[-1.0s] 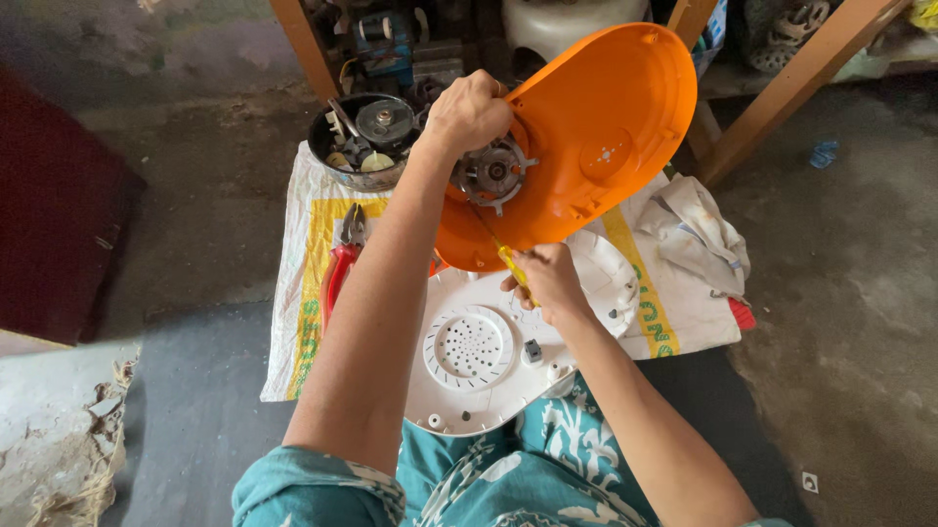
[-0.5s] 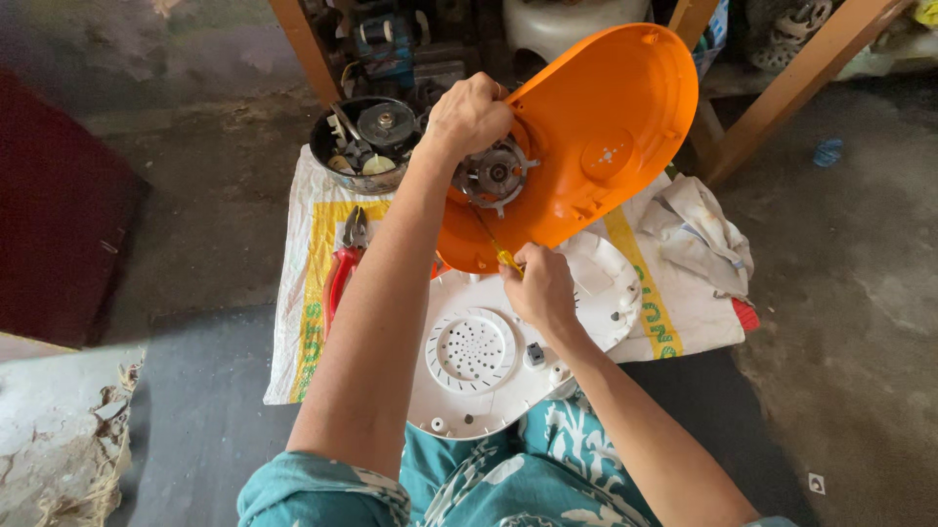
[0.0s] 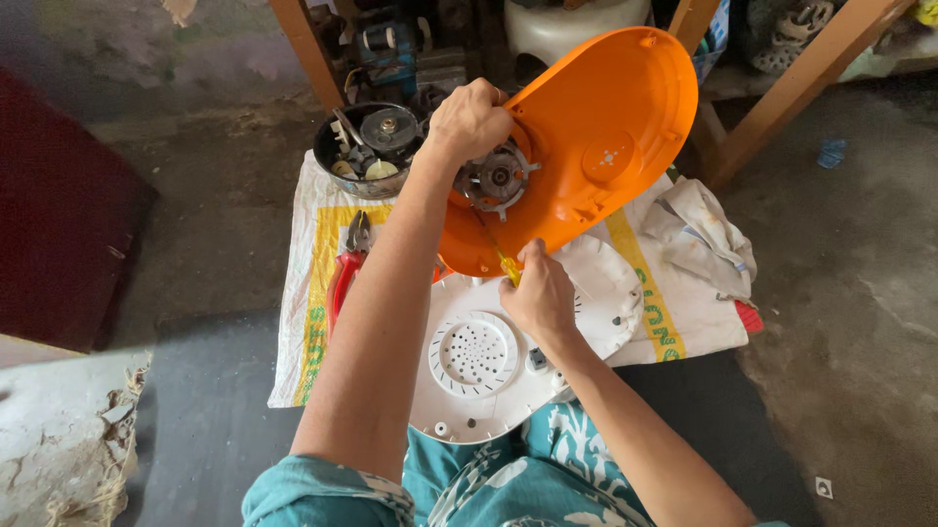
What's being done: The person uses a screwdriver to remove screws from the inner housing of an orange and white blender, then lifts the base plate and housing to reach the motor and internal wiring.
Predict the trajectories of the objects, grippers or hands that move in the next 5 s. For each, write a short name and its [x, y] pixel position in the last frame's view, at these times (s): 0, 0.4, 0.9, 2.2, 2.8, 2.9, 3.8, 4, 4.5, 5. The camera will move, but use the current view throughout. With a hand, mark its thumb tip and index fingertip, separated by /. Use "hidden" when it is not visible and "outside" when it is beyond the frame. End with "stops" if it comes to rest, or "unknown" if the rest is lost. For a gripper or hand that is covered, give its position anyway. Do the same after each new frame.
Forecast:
orange blender housing with motor: [566, 154] [567, 153] [562, 144] [569, 160] [577, 136] stops
yellow-handled screwdriver: [507, 263] [505, 266] [532, 258] [503, 229] [495, 231] [498, 232] [495, 231] [493, 230] [486, 225] [491, 234]
left hand: [494, 116]/[503, 100] [494, 121]/[503, 102] [507, 121]/[510, 102] [537, 109]/[514, 101] [541, 101]/[529, 111] [540, 101]/[531, 107] [539, 103]/[525, 113] [539, 102]/[524, 114] [526, 109]/[510, 108] [525, 109]/[520, 102]
right hand: [504, 277]/[524, 265] [511, 260]/[508, 273] [546, 270]/[549, 280] [511, 247]/[513, 225] [499, 250]/[500, 226] [500, 249]/[502, 225] [500, 247]/[500, 226] [496, 249]/[497, 227] [490, 243]/[493, 234] [491, 239]/[498, 238]

